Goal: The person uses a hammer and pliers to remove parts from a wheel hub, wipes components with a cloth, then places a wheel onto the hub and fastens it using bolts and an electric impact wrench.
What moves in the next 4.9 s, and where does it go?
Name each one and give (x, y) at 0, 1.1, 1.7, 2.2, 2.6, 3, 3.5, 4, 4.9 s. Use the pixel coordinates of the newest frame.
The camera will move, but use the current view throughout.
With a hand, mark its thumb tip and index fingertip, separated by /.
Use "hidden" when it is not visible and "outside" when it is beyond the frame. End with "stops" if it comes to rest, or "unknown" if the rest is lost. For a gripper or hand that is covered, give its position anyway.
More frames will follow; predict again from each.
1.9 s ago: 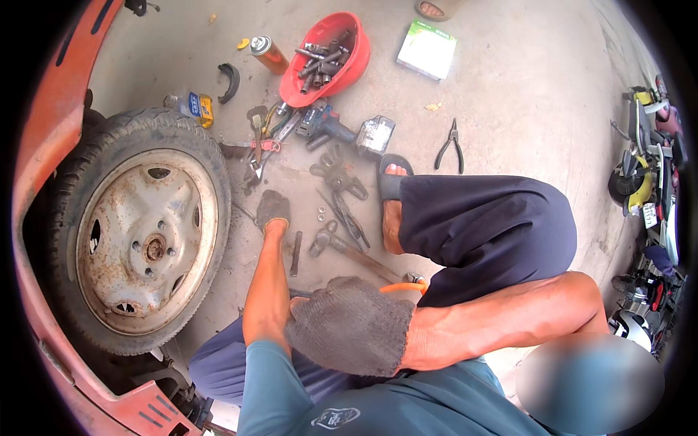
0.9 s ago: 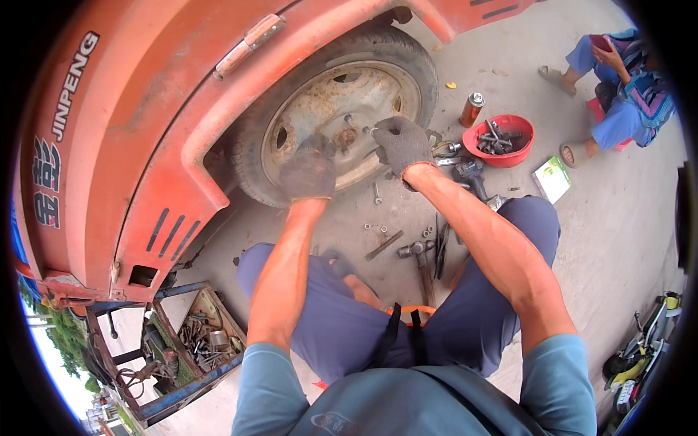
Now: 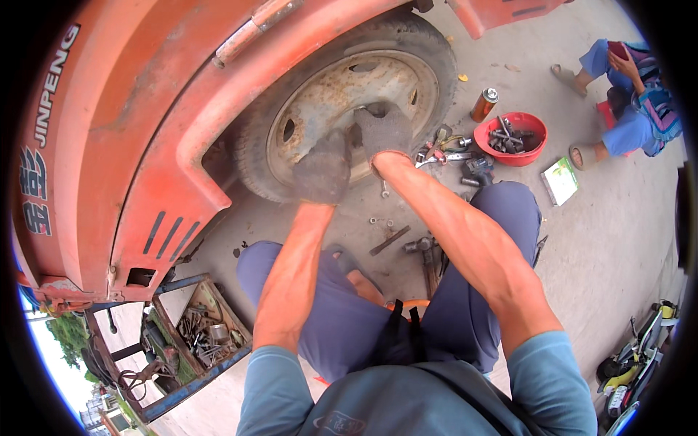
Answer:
left hand: (343, 146)/(339, 142) (396, 227)/(390, 224) (358, 244)/(354, 239) (385, 232)/(380, 227) (388, 237)/(391, 232) (399, 183)/(395, 176) (383, 168)/(377, 164) (359, 146)/(352, 145) (359, 140)/(364, 134)
right hand: (360, 111)/(369, 113) (513, 140)/(508, 142) (487, 150)/(486, 150) (477, 151)/(475, 152) (471, 171)/(475, 156) (398, 176)/(400, 168) (396, 149)/(397, 151) (388, 122)/(388, 125) (379, 126)/(392, 124)

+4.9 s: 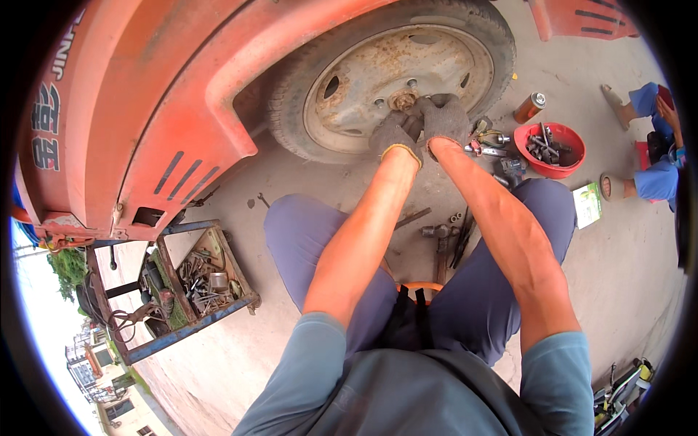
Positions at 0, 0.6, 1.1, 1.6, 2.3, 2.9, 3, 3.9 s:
silver lug nut: (457, 215) (457, 215) (457, 215) (463, 209) (475, 198) (416, 199) (413, 194) (422, 88)
silver lug nut: (453, 219) (453, 219) (453, 219) (457, 213) (465, 202) (401, 205) (401, 201) (369, 149)
left hand: (397, 113)/(403, 109) (357, 184)/(350, 173) (400, 196)/(400, 190) (455, 220)/(457, 216) (467, 193)/(472, 192) (425, 167)/(428, 167) (420, 160)/(423, 158) (377, 121)/(382, 121)
right hand: (421, 102)/(434, 104) (421, 112)/(429, 112) (513, 151)/(513, 141) (550, 204)/(556, 182) (554, 203)/(554, 185) (433, 180)/(442, 161) (431, 163)/(435, 152) (416, 97)/(442, 86)

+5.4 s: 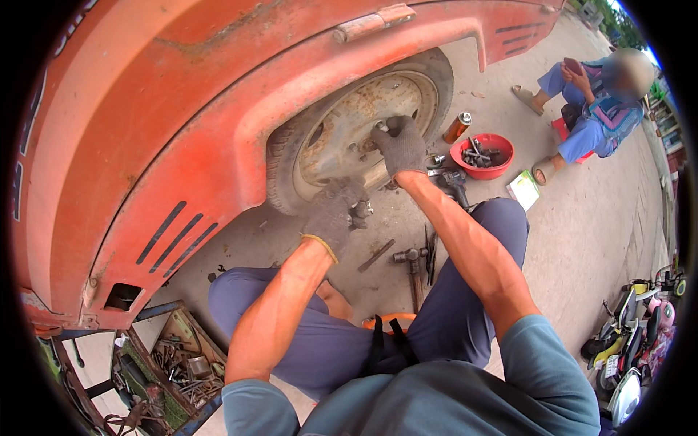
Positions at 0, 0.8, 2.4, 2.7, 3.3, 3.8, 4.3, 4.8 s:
silver lug nut: hidden hidden (354, 185) (364, 172) (399, 146) (387, 142) stops
left hand: (356, 185)/(359, 191) (364, 192)/(368, 189) (340, 162)/(363, 187) (344, 159)/(371, 181) (359, 171)/(376, 191) (361, 173)/(377, 192) (362, 176)/(376, 195) (366, 182)/(375, 188)
right hand: (377, 133)/(390, 128) (378, 128)/(387, 134) (359, 167)/(362, 161) (364, 180)/(359, 162) (391, 150)/(402, 148) (382, 146)/(397, 140) (383, 143)/(395, 147) (395, 136)/(387, 154)

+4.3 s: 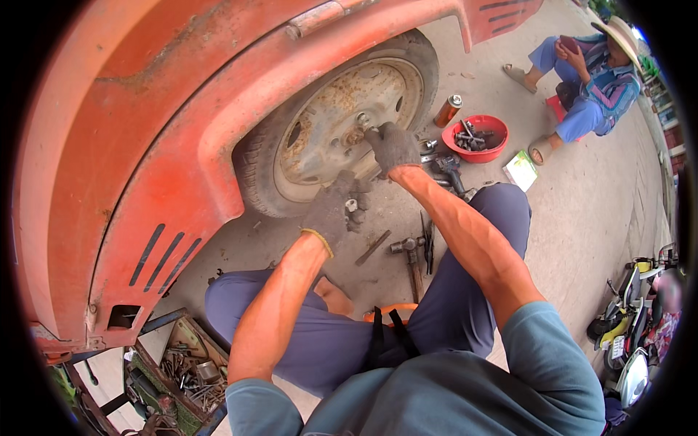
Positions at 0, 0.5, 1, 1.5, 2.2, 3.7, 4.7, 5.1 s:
silver lug nut: (351, 205) (353, 198) hidden hidden hidden hidden (373, 163) (362, 155)
left hand: (348, 171)/(365, 189) (353, 177)/(364, 182) (358, 194)/(363, 187) (365, 193)/(368, 184) (364, 191)/(369, 184) (349, 177)/(358, 180) (347, 167)/(365, 188) (339, 173)/(357, 193)
right hand: (370, 133)/(383, 137) (383, 125)/(375, 144) (374, 123)/(368, 146) (370, 134)/(377, 141) (369, 129)/(373, 143) (373, 121)/(363, 142) (372, 173)/(372, 159) (360, 160)/(363, 157)

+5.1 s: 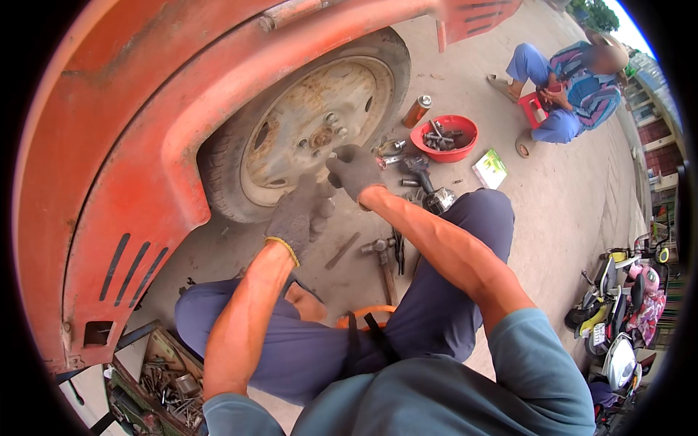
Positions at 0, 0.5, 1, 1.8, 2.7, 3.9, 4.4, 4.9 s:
silver lug nut: (333, 156) (320, 154) (318, 153) (321, 151) (326, 151) (321, 155) stops
silver lug nut: hidden hidden hidden hidden hidden (315, 211) (309, 205) (290, 219)
left hand: (311, 174)/(329, 194) (311, 177)/(330, 198) (309, 177)/(325, 198) (312, 176)/(331, 199) (319, 179)/(338, 202) (280, 160)/(309, 166) (274, 173)/(307, 170) (280, 165)/(310, 169)
right hand: (330, 161)/(334, 158) (315, 160)/(327, 153) (314, 150)/(320, 162) (314, 164)/(326, 158) (319, 155)/(334, 161) (330, 209)/(311, 190) (323, 204)/(315, 189) (314, 214)/(305, 195)

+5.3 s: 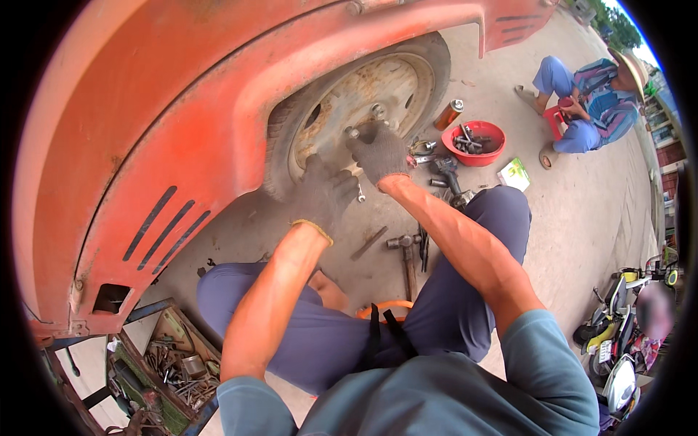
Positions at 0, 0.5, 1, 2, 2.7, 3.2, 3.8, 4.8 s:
cordless impact wrench: (452, 179) (452, 179) (452, 179) (452, 179) (452, 179) (452, 179) (466, 181) (584, 179)
left hand: (318, 172)/(333, 159) (315, 153)/(344, 168) (315, 155)/(343, 169) (317, 155)/(349, 167) (327, 152)/(352, 167) (385, 194)/(376, 224) (394, 244)/(390, 263) (427, 231)/(419, 227)
right hand: (351, 140)/(361, 135) (349, 138)/(360, 135) (349, 138)/(364, 132) (349, 134)/(354, 149) (347, 145)/(354, 143) (405, 243)/(408, 241) (436, 192)/(450, 177) (569, 158)/(562, 149)

